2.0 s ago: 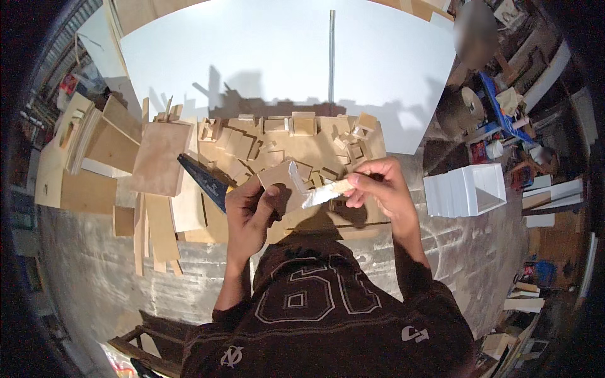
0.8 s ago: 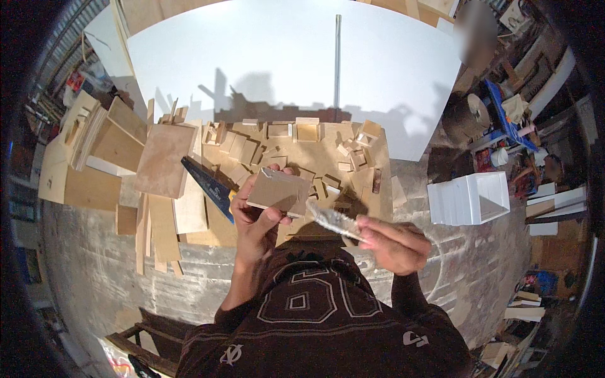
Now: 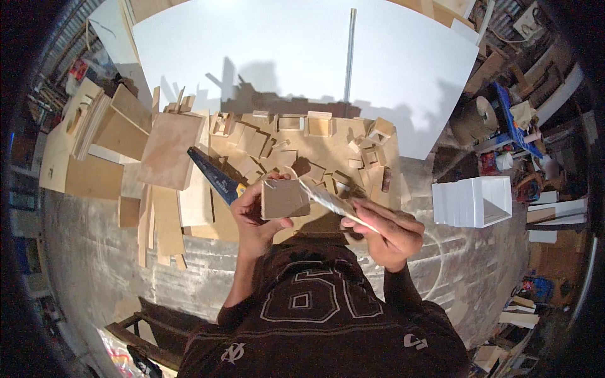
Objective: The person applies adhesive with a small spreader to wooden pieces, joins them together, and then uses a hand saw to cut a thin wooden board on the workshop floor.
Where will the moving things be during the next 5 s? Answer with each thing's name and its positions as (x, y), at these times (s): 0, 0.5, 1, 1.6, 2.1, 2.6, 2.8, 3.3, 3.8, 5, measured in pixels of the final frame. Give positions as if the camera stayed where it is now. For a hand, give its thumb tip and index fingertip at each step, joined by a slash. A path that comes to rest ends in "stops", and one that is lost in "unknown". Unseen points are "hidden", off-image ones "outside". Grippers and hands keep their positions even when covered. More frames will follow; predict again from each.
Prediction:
small square plywood piece: (285, 198) (271, 198) (268, 188) (225, 180) (211, 201) (212, 198) (212, 198) (218, 201) (221, 207) (237, 187)
glue-coated wooden spreader stick: (340, 208) (291, 189) (285, 180) (309, 156) (297, 172) (299, 171) (299, 171) (301, 167) (302, 170) (287, 215)
left hand: (292, 224)/(272, 175) (272, 226)/(271, 179) (268, 210)/(272, 176) (222, 194)/(222, 165) (211, 212)/(204, 191) (211, 207)/(205, 187) (212, 208)/(207, 188) (219, 213)/(212, 190) (225, 217)/(216, 196) (255, 210)/(217, 175)
right hand: (355, 219)/(355, 208) (314, 205)/(310, 192) (306, 199)/(301, 181) (317, 157)/(318, 153) (298, 170)/(302, 169) (300, 168)/(305, 170) (298, 168)/(303, 170) (303, 168)/(306, 168) (305, 164)/(310, 165) (305, 235)/(306, 219)

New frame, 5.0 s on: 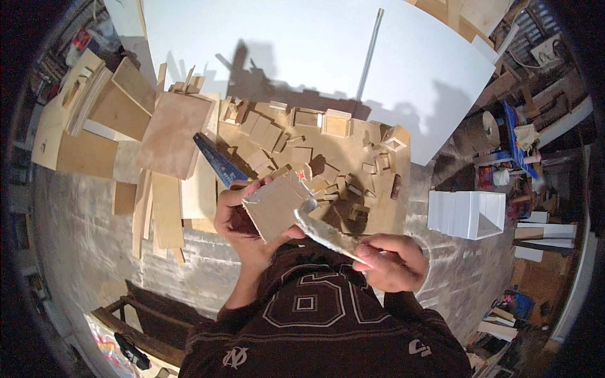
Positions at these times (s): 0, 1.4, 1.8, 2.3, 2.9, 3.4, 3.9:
small square plywood piece: (278, 205) (309, 200) (317, 192) (313, 188) (317, 186) (310, 190) (302, 200)
glue-coated wooden spreader stick: (333, 238) (381, 219) (376, 227) (363, 238) (367, 216) (386, 224) (380, 244)
left hand: (301, 234)/(250, 186) (333, 207)/(285, 184) (329, 196)/(291, 178) (334, 195)/(279, 175) (325, 192)/(279, 186) (319, 198)/(268, 181) (316, 193)/(264, 196)
right hand: (347, 258)/(358, 247) (390, 232)/(400, 227) (385, 242)/(397, 237) (383, 251)/(389, 254) (401, 213)/(389, 219) (411, 242)/(416, 230) (387, 263)/(412, 260)

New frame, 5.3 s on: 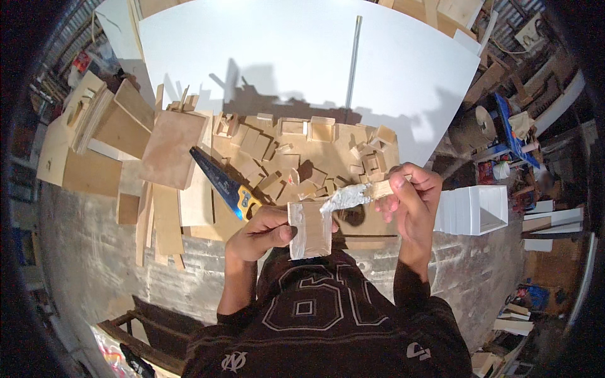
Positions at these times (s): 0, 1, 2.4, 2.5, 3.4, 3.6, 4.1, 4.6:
small square plywood piece: (310, 230) (317, 211) (284, 174) (279, 178) (266, 186) (270, 186) (301, 185) (314, 248)
glue-coated wooden spreader stick: (364, 193) (364, 183) (304, 228) (299, 238) (288, 242) (300, 245) (341, 227) (338, 206)
left hand: (286, 237)/(317, 231) (319, 232)/(319, 194) (305, 191)/(250, 167) (302, 188)/(243, 168) (278, 188)/(239, 192) (296, 192)/(245, 200) (310, 207)/(281, 178) (290, 259)/(328, 221)
right hand: (395, 173)/(390, 191) (377, 162)/(381, 179) (321, 261)/(325, 242) (318, 270)/(317, 252) (310, 280)/(310, 259) (319, 281)/(323, 267) (376, 204)/(369, 221) (357, 170)/(360, 189)

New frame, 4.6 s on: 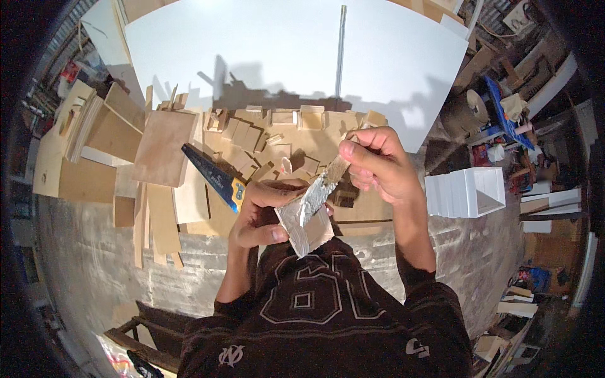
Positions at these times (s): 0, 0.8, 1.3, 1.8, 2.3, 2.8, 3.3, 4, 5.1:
small square plywood piece: (305, 227) (292, 213) (304, 212) (303, 190) (268, 164) (273, 155) (276, 152) (285, 158) (275, 156)
glue-coated wooden spreader stick: (326, 182) (337, 159) (308, 153) (321, 148) (317, 198) (325, 185) (323, 176) (324, 180) (307, 186)
left hand: (281, 239)/(317, 199) (259, 205)/(306, 196) (276, 193)/(313, 198) (276, 189)/(304, 169) (246, 178)/(270, 139) (253, 166)/(272, 135) (264, 167)/(267, 132) (271, 170)/(276, 136) (259, 168)/(267, 136)
right hand: (343, 144)/(348, 164) (344, 121)/(359, 139) (311, 115)/(331, 131) (336, 111)/(347, 133) (333, 229)/(340, 209) (343, 211)/(343, 198) (342, 199)/(339, 184) (344, 201)/(343, 181) (331, 208)/(328, 185)

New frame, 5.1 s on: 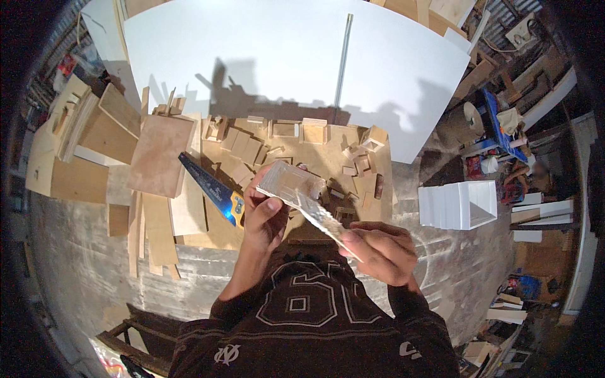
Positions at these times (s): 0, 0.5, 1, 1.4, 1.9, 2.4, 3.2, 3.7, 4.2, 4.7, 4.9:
small square plywood piece: (290, 186) (286, 185) (283, 191) (285, 198) (291, 212) (282, 205) (228, 227) (236, 234) (282, 228) (356, 227) (358, 218)
glue-coated wooden spreader stick: (326, 224) (334, 221) (350, 219) (357, 210) (347, 203) (332, 201) (270, 172) (294, 176) stops
left hand: (275, 201)/(280, 162) (271, 202)/(277, 160) (268, 207)/(276, 166) (270, 217)/(281, 169) (274, 233)/(290, 176) (268, 223)/(280, 175) (222, 234)/(221, 217) (230, 240)/(230, 225) (281, 233)/(277, 218) (340, 223)/(342, 194) (350, 225)/(354, 193)
right hand: (346, 243)/(350, 227) (347, 249)/(355, 235) (358, 240)/(364, 229) (386, 212)/(380, 214) (374, 183)/(371, 200) (359, 181)/(358, 194) (276, 170)/(279, 172) (294, 170)/(305, 175) (303, 172)/(309, 161) (360, 218)/(363, 203) (352, 223)/(354, 204)

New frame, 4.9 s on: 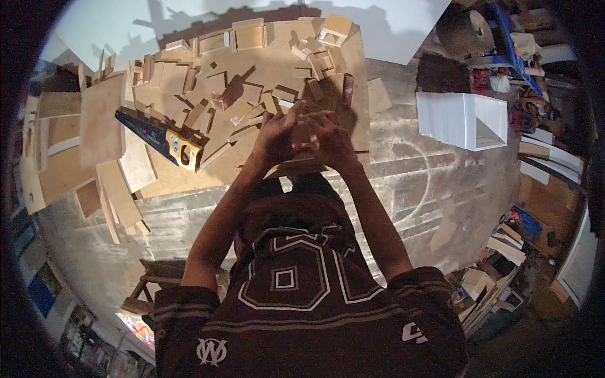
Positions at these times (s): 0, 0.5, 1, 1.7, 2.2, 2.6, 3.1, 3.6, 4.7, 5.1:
small square plywood piece: (312, 135) (308, 131) (303, 133) (305, 131) (303, 130) (303, 130) (302, 130) (300, 131) (310, 132) (311, 132)
small partly assembled wooden box: (298, 135) (289, 131) (284, 133) (286, 131) (286, 131) (285, 130) (285, 130) (284, 131) (300, 133) (302, 133)
left hand: (302, 145)/(300, 103) (296, 144)/(288, 107) (292, 135)/(287, 125) (296, 131)/(287, 123) (295, 130)/(289, 120) stops
right hand: (305, 142)/(304, 118) (311, 142)/(313, 122) (309, 144)/(309, 123) (306, 143)/(308, 123) (307, 146)/(308, 118) (308, 143)/(306, 119) (306, 143)/(306, 120) (305, 141)/(306, 122) (326, 129)/(325, 128) (324, 127)/(320, 127)

